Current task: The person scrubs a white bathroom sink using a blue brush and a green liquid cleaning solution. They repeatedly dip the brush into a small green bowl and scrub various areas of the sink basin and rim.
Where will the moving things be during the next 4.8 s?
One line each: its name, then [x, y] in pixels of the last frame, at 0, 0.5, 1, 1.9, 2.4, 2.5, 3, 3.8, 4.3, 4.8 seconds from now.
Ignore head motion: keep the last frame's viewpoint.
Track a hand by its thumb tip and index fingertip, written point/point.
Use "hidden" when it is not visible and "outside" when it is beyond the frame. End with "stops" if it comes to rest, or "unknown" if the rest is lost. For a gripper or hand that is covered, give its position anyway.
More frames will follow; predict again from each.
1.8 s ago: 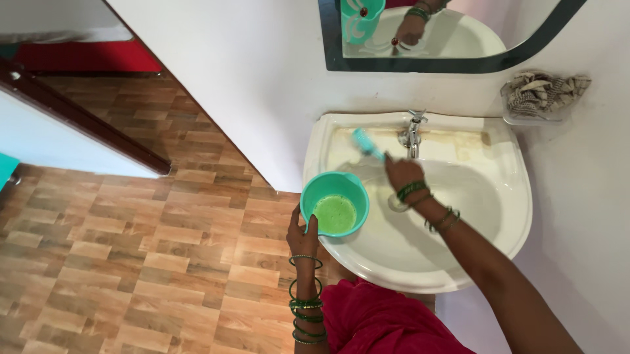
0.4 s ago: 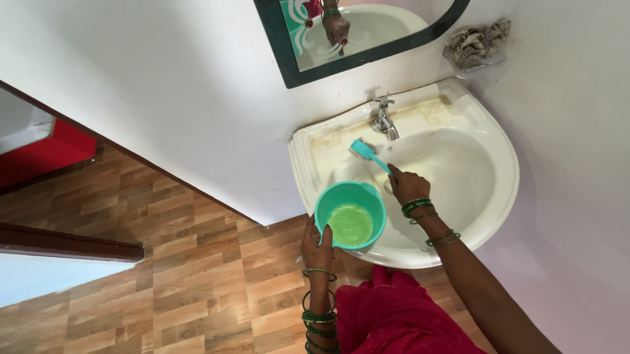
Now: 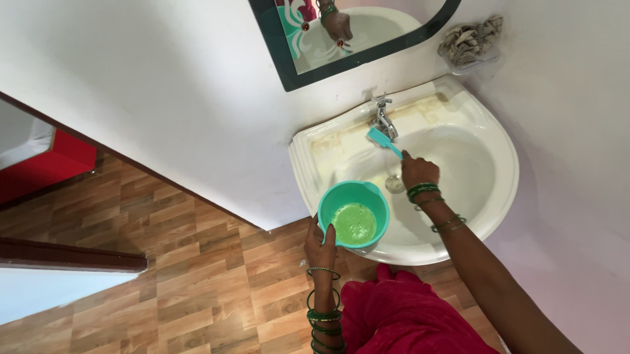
teal plastic mug: [353, 214] [352, 213] [353, 213] [379, 207] [407, 200] [408, 200] [412, 201] [408, 197] stops
blue scrub brush: [390, 146] [363, 164] [394, 155] [445, 149] [416, 144] [413, 140] [406, 135] [414, 149] [418, 156] [433, 146]
left hand: [331, 225]/[319, 212] [330, 225]/[319, 212] [330, 225]/[318, 212] [362, 221]/[343, 207] [395, 216]/[371, 203] [397, 217]/[374, 205] [403, 219]/[376, 209] [400, 215]/[373, 207] stops
right hand: [404, 163]/[406, 152] [381, 176]/[378, 168] [407, 174]/[405, 164] [456, 175]/[458, 155] [429, 165]/[424, 149] [423, 161]/[418, 146] [411, 153]/[407, 138] [421, 167]/[415, 152] [425, 168]/[418, 156] [445, 154]/[434, 145]

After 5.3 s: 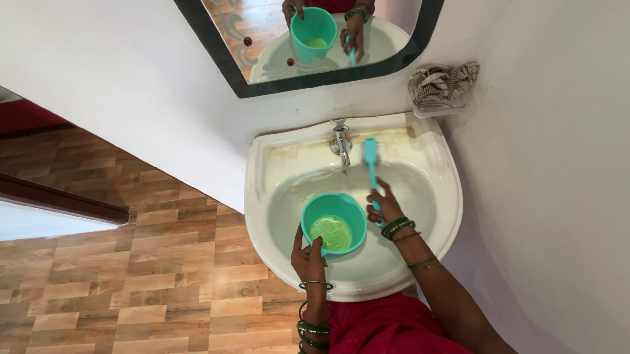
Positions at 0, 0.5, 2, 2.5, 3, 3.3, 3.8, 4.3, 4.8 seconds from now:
teal plastic mug: [334, 223] [321, 224] [293, 218] [291, 217] [288, 213] [293, 215] [297, 223] [307, 220] [318, 218]
blue scrub brush: [373, 176] [374, 177] [348, 168] [357, 164] [353, 166] [353, 166] [365, 164] [353, 168] [365, 152]
left hand: [320, 239]/[300, 222] [309, 240]/[288, 227] [273, 231]/[261, 212] [272, 230]/[261, 211] [270, 228]/[258, 209] [275, 229]/[263, 210] [277, 233]/[267, 212] [289, 232]/[277, 211] [299, 231]/[287, 212]
right hand: [372, 193]/[374, 179] [380, 189]/[374, 180] [346, 186]/[351, 175] [356, 179]/[361, 169] [354, 185]/[359, 175] [352, 184]/[357, 173] [369, 182]/[372, 172] [355, 193]/[360, 178] [379, 174]/[378, 162]

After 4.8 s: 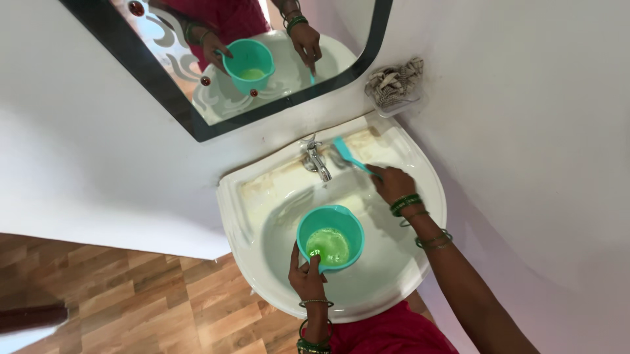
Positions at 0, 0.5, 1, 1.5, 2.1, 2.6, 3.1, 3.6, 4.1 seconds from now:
teal plastic mug: [331, 238] [353, 224] [369, 218] [360, 234] [331, 240] [315, 249] [300, 256] stops
blue scrub brush: [354, 161] [375, 140] [395, 139] [390, 136] [340, 159] [370, 198] [313, 187] [302, 167] [267, 185]
left hand: [317, 257]/[296, 241] [342, 242]/[319, 231] [355, 235]/[335, 220] [347, 250]/[326, 236] [320, 261]/[298, 248] [303, 276]/[281, 260] [288, 279]/[267, 264] [284, 279]/[262, 264] [281, 278]/[261, 262]
right hand: [374, 178]/[369, 167] [394, 145]/[389, 142] [413, 151]/[414, 155] [400, 150]/[402, 152] [358, 171]/[356, 169] [390, 209]/[385, 198] [336, 201]/[333, 189] [319, 171]/[320, 170] [290, 188]/[285, 183]

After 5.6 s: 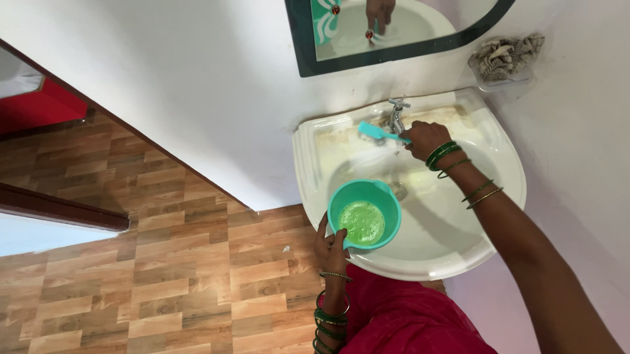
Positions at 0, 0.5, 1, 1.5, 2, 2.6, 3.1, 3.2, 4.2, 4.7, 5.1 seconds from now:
teal plastic mug: [364, 213] [354, 212] [347, 212] [345, 210] [344, 208] [344, 208] [344, 209] [343, 208] [348, 207] [339, 209] [337, 209]
blue scrub brush: [384, 135] [345, 156] [375, 145] [385, 146] [377, 148] [357, 139] [355, 138] [355, 137] [361, 146] [355, 144] [352, 143]
left hand: [344, 231]/[326, 213] [337, 231]/[315, 212] [329, 230]/[309, 211] [326, 224]/[308, 209] [324, 221]/[306, 205] [323, 223]/[308, 206] [322, 222]/[307, 205] [322, 221]/[306, 205] [326, 221]/[311, 206] [319, 222]/[302, 208] [319, 223]/[304, 211]
right hand: [407, 149]/[403, 142] [374, 167]/[364, 157] [392, 167]/[389, 155] [402, 168]/[399, 155] [392, 167]/[393, 159] [372, 157]/[371, 148] [370, 155]/[370, 147] [371, 155]/[370, 146] [375, 165]/[375, 154] [369, 163]/[370, 155] [369, 160]/[369, 152]

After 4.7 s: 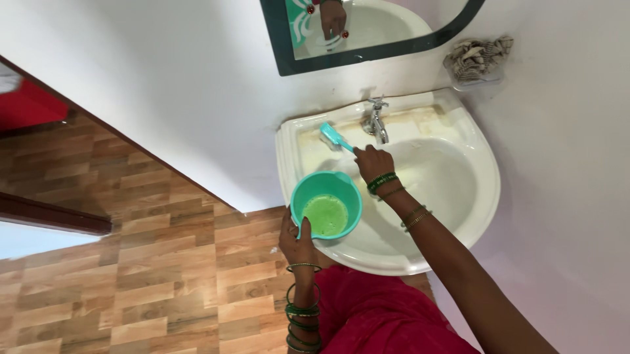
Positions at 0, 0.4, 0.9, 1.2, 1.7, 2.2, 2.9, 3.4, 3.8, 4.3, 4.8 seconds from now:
teal plastic mug: [326, 206] [324, 206] [330, 205] [340, 205] [361, 207] [347, 208] [341, 205] [344, 206] [355, 204] [368, 203] [360, 197]
blue scrub brush: [342, 142] [339, 141] [346, 150] [366, 162] [389, 178] [405, 175] [391, 207] [382, 210] [378, 197] [392, 181] [407, 163]
left hand: [306, 220]/[290, 206] [306, 220]/[291, 208] [311, 220]/[295, 209] [325, 223]/[304, 209] [348, 229]/[326, 218] [342, 236]/[316, 226] [339, 235]/[310, 227] [341, 236]/[311, 228] [352, 231]/[324, 225] [364, 228]/[335, 221] [358, 224]/[329, 218]
right hand: [356, 160]/[357, 153] [357, 158]/[357, 150] [361, 170]/[362, 160] [384, 183]/[382, 171] [409, 195]/[402, 183] [425, 179]/[418, 175] [412, 201]/[407, 198] [398, 211]/[391, 207] [377, 201]/[373, 197] [380, 200]/[382, 199] [429, 175]/[426, 164]

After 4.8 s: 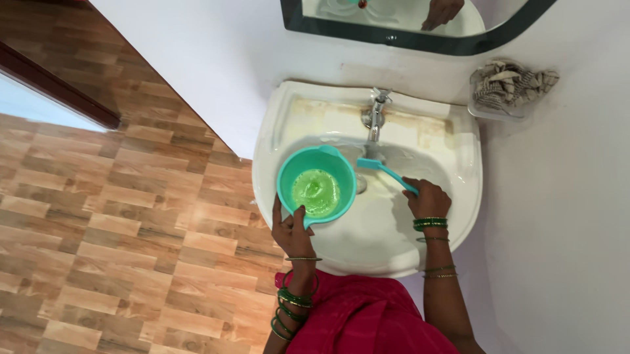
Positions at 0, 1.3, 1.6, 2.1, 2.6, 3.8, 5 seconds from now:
teal plastic mug: [316, 185] [319, 189] [318, 187] [317, 193] [313, 186] [268, 138] [245, 125]
blue scrub brush: [388, 171] [378, 167] [385, 167] [367, 162] [372, 155] [326, 197] [298, 192]
left hand: [302, 209]/[279, 193] [305, 210]/[284, 192] [302, 211]/[280, 196] [301, 216]/[279, 199] [291, 202]/[276, 182] [242, 148]/[238, 126] [218, 141]/[213, 121]
right hand: [404, 192]/[405, 179] [394, 182]/[396, 170] [401, 184]/[404, 173] [383, 179]/[385, 170] [383, 177]/[387, 171] [328, 215]/[333, 203] [295, 206]/[304, 197]

